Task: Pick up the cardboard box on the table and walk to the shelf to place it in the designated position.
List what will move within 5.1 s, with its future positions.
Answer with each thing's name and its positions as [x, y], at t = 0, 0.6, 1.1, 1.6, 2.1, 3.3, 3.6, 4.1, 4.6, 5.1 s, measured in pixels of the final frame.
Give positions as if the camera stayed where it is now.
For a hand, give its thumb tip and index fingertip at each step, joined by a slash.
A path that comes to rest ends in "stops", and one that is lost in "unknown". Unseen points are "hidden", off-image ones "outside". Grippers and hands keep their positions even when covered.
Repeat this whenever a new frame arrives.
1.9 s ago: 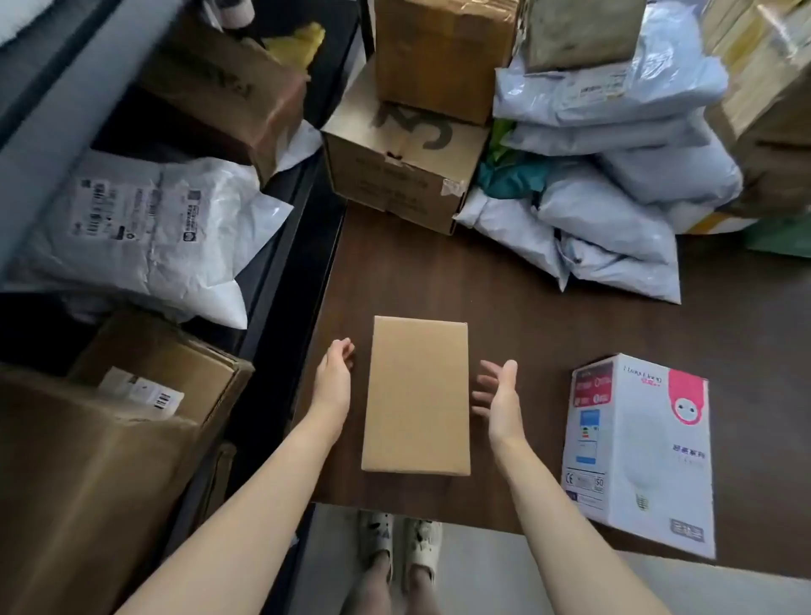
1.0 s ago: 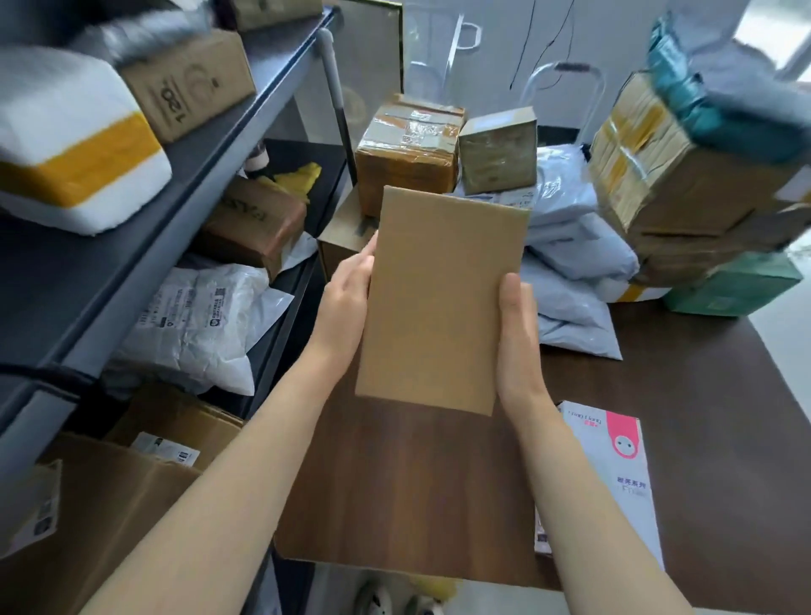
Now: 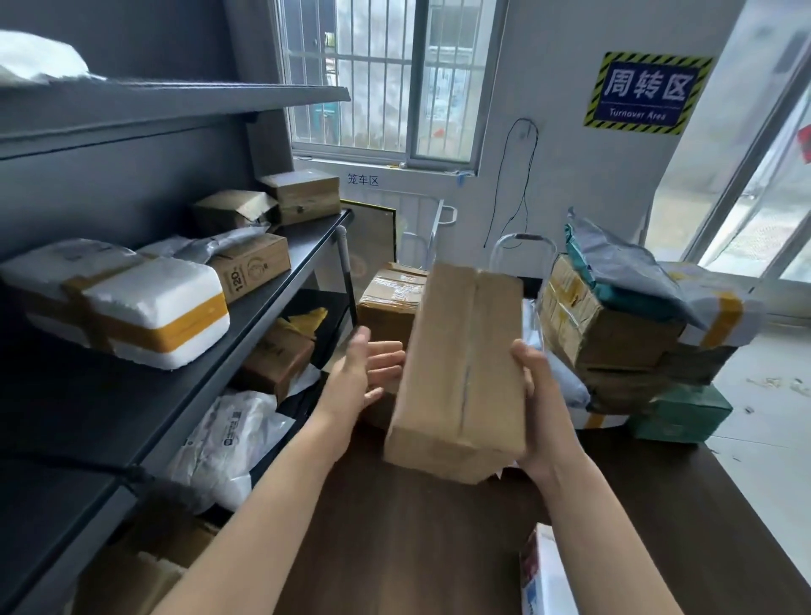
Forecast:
brown cardboard box with blue-bordered sticker: [460, 372] [446, 346] [476, 217] [495, 181] [624, 493] hidden hidden hidden hidden hidden
left hand: [372, 331]/[403, 350] [391, 311]/[396, 313] [384, 223]/[390, 177] [380, 182]/[376, 111] outside/[216, 320] unknown
right hand: [508, 338]/[479, 339] [504, 326]/[477, 343] [541, 233]/[537, 209] [584, 186]/[581, 141] [691, 362]/[565, 234] unknown

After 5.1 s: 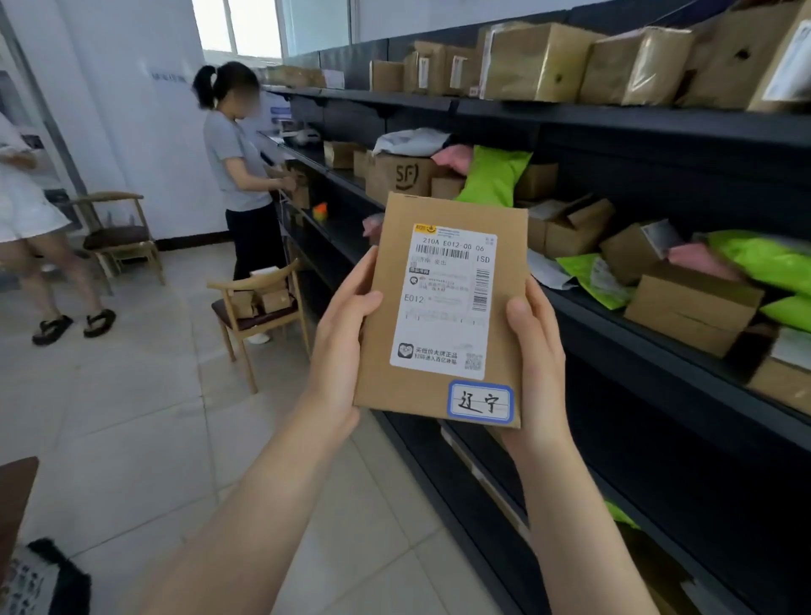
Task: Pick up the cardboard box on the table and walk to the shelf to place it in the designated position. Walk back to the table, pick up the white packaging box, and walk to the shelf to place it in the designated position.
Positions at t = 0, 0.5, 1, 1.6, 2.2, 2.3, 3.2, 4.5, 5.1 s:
brown cardboard box with blue-bordered sticker: [444, 308] [411, 247] [399, 274] [438, 303] [496, 334] [502, 338] [507, 335] [507, 335] hidden
left hand: [375, 294]/[383, 248] [378, 235]/[391, 215] [393, 263]/[411, 248] [433, 294]/[443, 279] [496, 314]/[504, 318] [500, 318]/[507, 322] [486, 299]/[498, 293] [740, 290]/outside unknown
right hand: [506, 304]/[514, 270] [448, 248]/[467, 234] [428, 284]/[455, 278] [460, 314]/[487, 317] [520, 339]/[530, 342] [525, 343]/[534, 343] [529, 325]/[529, 318] outside unknown

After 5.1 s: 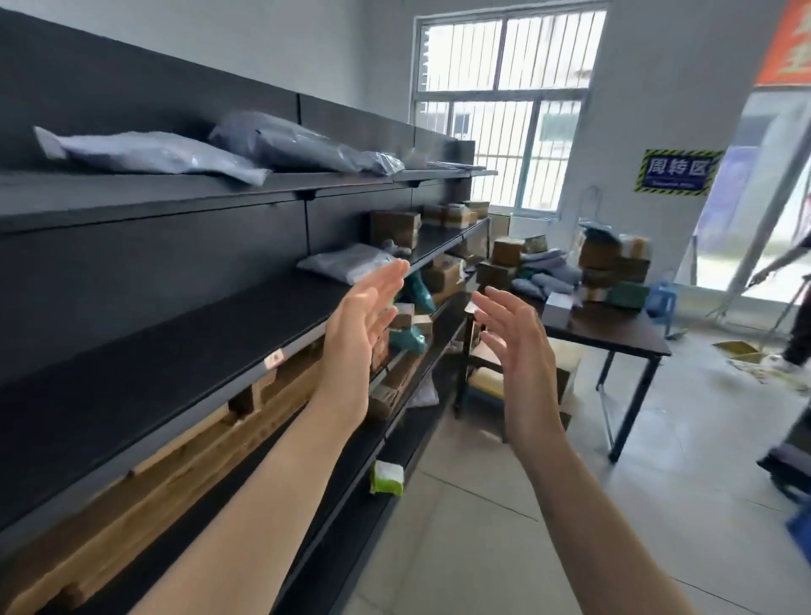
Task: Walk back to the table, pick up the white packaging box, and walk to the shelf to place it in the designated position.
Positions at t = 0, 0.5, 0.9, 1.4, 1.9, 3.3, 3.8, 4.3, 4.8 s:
white and pink LED bulb box: [558, 308] [558, 308] [558, 308] [558, 308] [558, 308] [563, 261] [573, 220] [573, 217] [580, 208]
left hand: [373, 291]/[407, 265] [500, 251]/[518, 237] [537, 226]/[551, 217] [542, 223]/[556, 218] [555, 227]/[563, 225] [547, 268]/[552, 268] [558, 223]/[561, 224] [562, 216]/[567, 224] [563, 214]/[565, 214]
right hand: [520, 302]/[484, 288] [596, 266]/[575, 255] [603, 242]/[594, 232] [591, 236]/[589, 228] [594, 241]/[590, 235] [575, 263]/[568, 268] [585, 221]/[580, 224] [589, 218]/[591, 221] [591, 207]/[583, 213]

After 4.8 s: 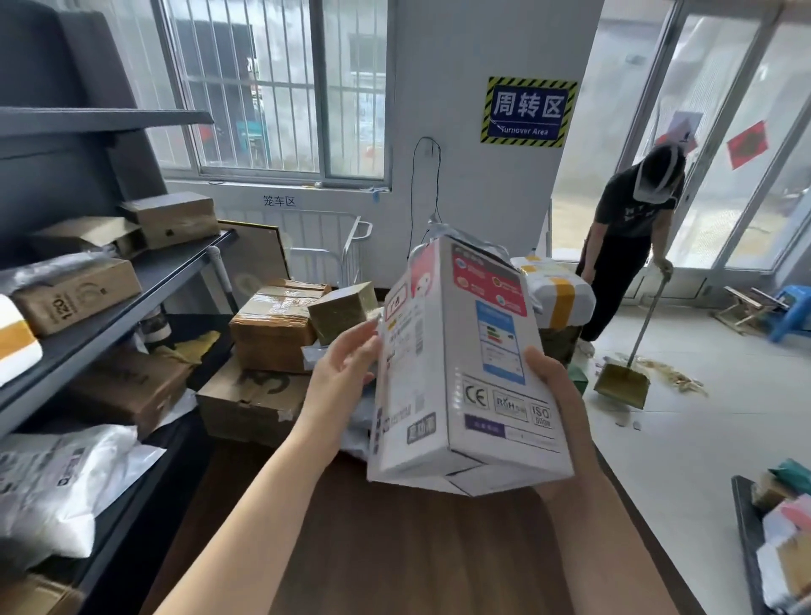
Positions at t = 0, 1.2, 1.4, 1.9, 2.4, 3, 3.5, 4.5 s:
white and pink LED bulb box: [464, 365] [418, 259] [387, 232] hidden hidden hidden hidden hidden
left hand: [381, 332]/[387, 322] [338, 247]/[338, 189] [288, 221]/[300, 153] unknown
right hand: [533, 367]/[470, 342] [488, 252]/[480, 212] [465, 230]/[454, 181] [439, 325]/[291, 171] unknown

